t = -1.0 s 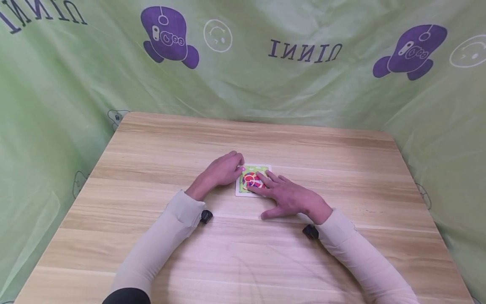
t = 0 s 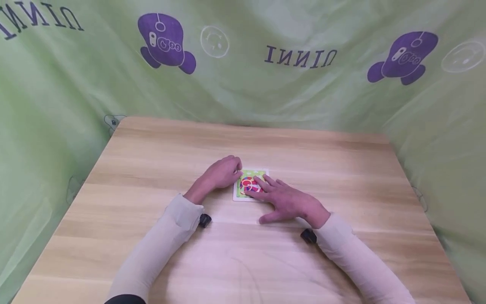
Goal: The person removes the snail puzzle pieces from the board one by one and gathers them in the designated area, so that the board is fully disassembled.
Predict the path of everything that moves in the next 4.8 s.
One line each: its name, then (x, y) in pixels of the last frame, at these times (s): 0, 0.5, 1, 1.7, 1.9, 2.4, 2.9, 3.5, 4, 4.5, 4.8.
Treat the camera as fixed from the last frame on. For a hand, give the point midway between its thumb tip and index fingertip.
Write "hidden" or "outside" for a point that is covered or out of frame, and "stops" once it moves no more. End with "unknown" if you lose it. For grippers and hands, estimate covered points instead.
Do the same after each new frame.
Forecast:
green puzzle piece with pink flower: (241, 174) (242, 177) (243, 177) (242, 177) (243, 176) (243, 175) (241, 175) (231, 173) (219, 171) (203, 167) (197, 165)
left hand: (241, 173) (241, 175) (242, 177) (243, 177) (243, 176) (244, 175) (242, 173) (231, 168) (218, 166) (203, 162) (195, 161)

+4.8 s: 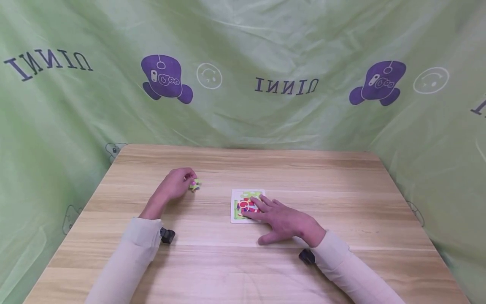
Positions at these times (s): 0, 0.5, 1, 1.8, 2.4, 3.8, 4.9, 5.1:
green puzzle piece with pink flower: (194, 185) (185, 181) (178, 179) (178, 180) (177, 181) hidden (176, 183) (176, 183)
left hand: (193, 181) (182, 176) (174, 174) (175, 175) (175, 176) (198, 173) (233, 188) (235, 189)

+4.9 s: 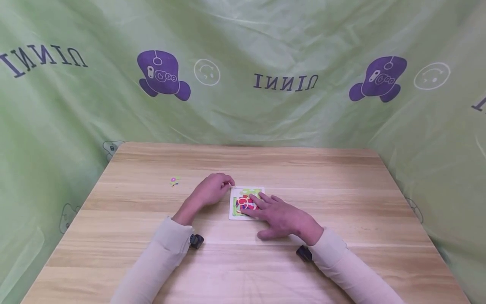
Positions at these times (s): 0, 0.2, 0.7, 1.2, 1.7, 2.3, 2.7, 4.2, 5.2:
left hand: (232, 186) (234, 187) (236, 188) (240, 193) (239, 193) (239, 194) (239, 194) (241, 194) (245, 192)

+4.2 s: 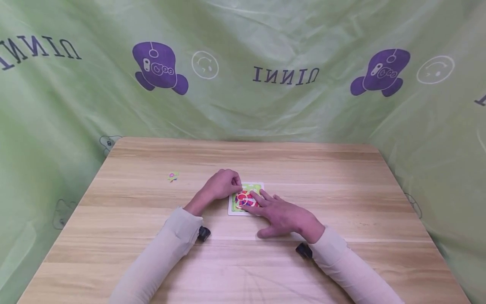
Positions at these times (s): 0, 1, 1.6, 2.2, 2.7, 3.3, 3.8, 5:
green puzzle piece with red tip: (246, 188) (248, 187) (246, 184) (237, 183) (225, 181) (212, 178) (201, 177) (186, 174)
left hand: (240, 190) (244, 188) (241, 185) (231, 182) (219, 179) (204, 177) (193, 175) (177, 174)

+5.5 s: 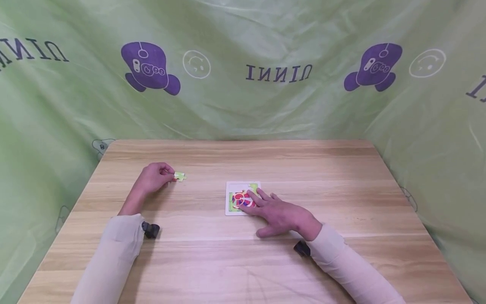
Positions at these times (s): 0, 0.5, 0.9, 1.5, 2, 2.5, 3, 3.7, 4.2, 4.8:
left hand: (172, 175) (173, 175) (180, 175) (206, 179) (223, 181) (238, 183) (247, 183) (249, 185) stops

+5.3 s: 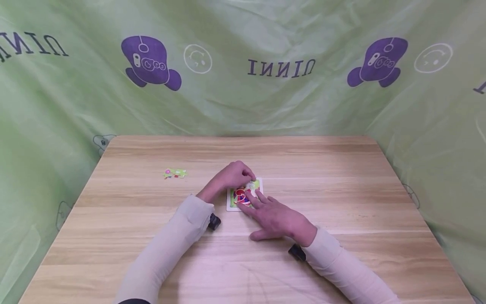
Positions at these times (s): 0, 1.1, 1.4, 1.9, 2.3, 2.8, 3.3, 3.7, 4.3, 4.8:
light green corner puzzle piece: (255, 184) (254, 183) (254, 183) (251, 179) (241, 177) (229, 179) (217, 178) (207, 175) (196, 174) (193, 174)
left hand: (252, 181) (253, 181) (253, 181) (249, 175) (240, 172) (228, 174) (215, 172) (205, 169) (195, 168) (191, 168)

